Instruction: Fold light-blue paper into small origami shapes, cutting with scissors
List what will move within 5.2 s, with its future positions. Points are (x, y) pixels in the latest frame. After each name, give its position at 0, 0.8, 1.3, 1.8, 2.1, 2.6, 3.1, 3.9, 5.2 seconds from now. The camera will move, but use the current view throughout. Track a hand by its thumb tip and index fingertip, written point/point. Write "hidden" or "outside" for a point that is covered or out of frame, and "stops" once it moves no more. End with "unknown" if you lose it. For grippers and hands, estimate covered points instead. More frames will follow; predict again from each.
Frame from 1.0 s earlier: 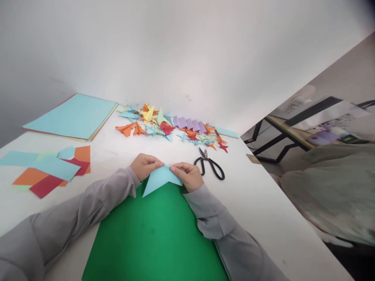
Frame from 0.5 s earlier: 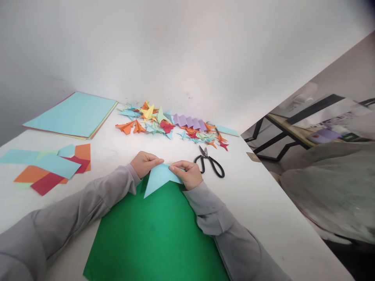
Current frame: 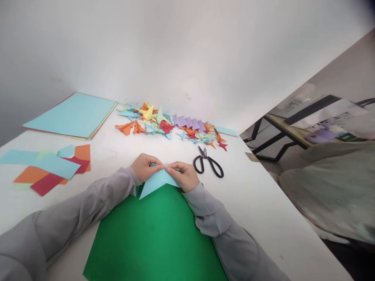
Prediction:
folded light-blue paper: (159, 180) (158, 180) (159, 173) (157, 177) (156, 179) (158, 173) (159, 176) (163, 175) (157, 166)
left hand: (164, 167)/(165, 168) (165, 166)/(159, 167) (163, 159)/(158, 162) (164, 166)/(163, 166) (164, 167)/(164, 169) (161, 164)/(158, 162) (162, 165)/(154, 163) (162, 154)/(158, 161) (160, 157)/(155, 158)
right hand: (166, 169)/(166, 170) (165, 169)/(168, 171) (170, 164)/(178, 169) (169, 165)/(176, 172) (166, 167)/(171, 171) (174, 161)/(180, 170) (174, 166)/(179, 173) (172, 169)/(175, 173) (173, 163)/(181, 173)

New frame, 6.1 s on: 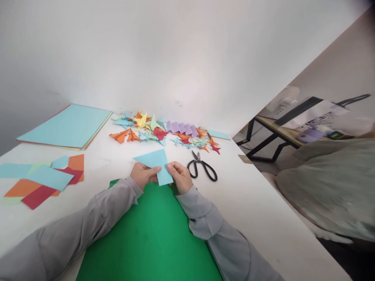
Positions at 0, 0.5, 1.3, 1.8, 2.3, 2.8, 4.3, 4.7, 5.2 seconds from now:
folded light-blue paper: (157, 163) (163, 175) (163, 181) (157, 184) (161, 187) (159, 186) (154, 194) stops
left hand: (165, 169)/(163, 166) (161, 164)/(157, 172) (158, 161)/(156, 165) (158, 163)/(154, 166) (155, 157)/(150, 160) (156, 156)/(155, 157) (158, 162)/(157, 164) (157, 162)/(154, 163) (155, 156)/(148, 164)
right hand: (167, 164)/(166, 170) (167, 169)/(171, 175) (167, 168)/(168, 172) (162, 174)/(161, 170) (162, 179)/(167, 173) (162, 170)/(163, 173) (157, 175)/(158, 176) stops

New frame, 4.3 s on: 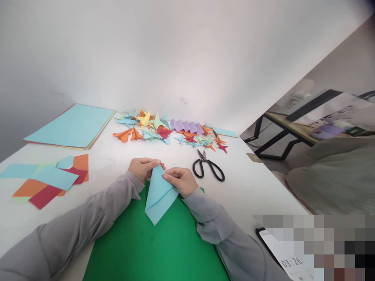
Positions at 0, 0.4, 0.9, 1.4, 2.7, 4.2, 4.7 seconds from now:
folded light-blue paper: (159, 194) (159, 195) (159, 196) (159, 194) (158, 193) (154, 200) (161, 185)
left hand: (163, 162)/(161, 163) (162, 161)/(159, 162) (159, 156)/(152, 163) (160, 157)/(155, 163) (160, 159)/(154, 160) (166, 169)/(161, 173) (162, 172)/(158, 175)
right hand: (162, 176)/(163, 176) (162, 176)/(163, 176) (161, 177)/(162, 177) (161, 176)/(162, 177) (161, 174)/(163, 175) (161, 165)/(165, 168) (174, 156)/(175, 161)

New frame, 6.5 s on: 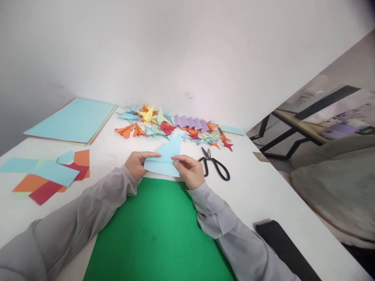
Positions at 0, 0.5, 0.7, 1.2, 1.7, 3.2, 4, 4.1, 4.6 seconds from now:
folded light-blue paper: (165, 159) (166, 154) (166, 155) (171, 158) (180, 163) (165, 156) (165, 156) (165, 156) (164, 151)
left hand: (161, 169)/(162, 157) (161, 161)/(159, 161) (162, 163)/(161, 162) (165, 163)/(160, 149) (164, 165)/(163, 164) (163, 161)/(158, 162) (167, 166)/(160, 166) (167, 165)/(160, 166) (162, 156)/(157, 158)
right hand: (174, 162)/(173, 159) (176, 165)/(172, 162) (170, 164)/(173, 164) (169, 165)/(171, 161) (168, 168)/(171, 165) (169, 161)/(174, 172) (162, 168)/(166, 174) (162, 166)/(168, 172) (167, 161)/(175, 171)

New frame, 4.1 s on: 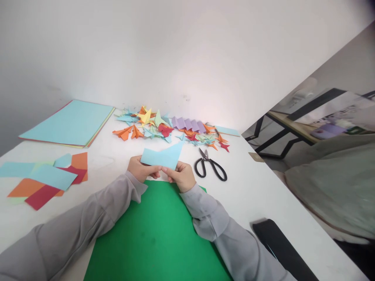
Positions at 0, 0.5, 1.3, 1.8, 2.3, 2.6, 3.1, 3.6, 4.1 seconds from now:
folded light-blue paper: (163, 158) (162, 153) (161, 172) (157, 184) (158, 176) (153, 161) (149, 156) (149, 158) (148, 152)
black-handled scissors: (209, 163) (209, 163) (209, 163) (209, 163) (209, 163) (209, 163) (204, 161) (192, 161) (178, 181)
left hand: (165, 167)/(158, 168) (160, 158)/(155, 160) (155, 155)/(155, 152) (160, 160)/(158, 166) (154, 152)/(159, 158) (157, 158)/(154, 160) (156, 159)/(153, 150) (154, 158)/(142, 148) (153, 151)/(148, 146)
right hand: (161, 168)/(167, 174) (165, 163)/(174, 173) (167, 164)/(168, 164) (161, 170)/(162, 174) (165, 166)/(165, 171) (185, 158)/(186, 157) (202, 167)/(205, 160) (201, 159)/(186, 157) (185, 169)/(160, 170)

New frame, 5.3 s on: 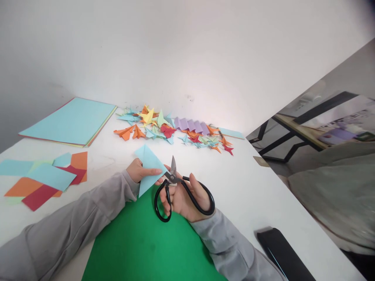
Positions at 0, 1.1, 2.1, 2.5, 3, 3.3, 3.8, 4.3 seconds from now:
folded light-blue paper: (149, 168) (148, 166) (153, 170) (154, 170) (154, 177) stops
left hand: (165, 171)/(167, 168) (161, 171)/(162, 170) (161, 165)/(164, 167) (161, 163)/(163, 166) (163, 170)/(166, 171) (161, 165)/(163, 168) stops
right hand: (188, 171)/(161, 170) (195, 167)/(162, 169) (193, 168)/(161, 169) (197, 166)/(163, 169) stops

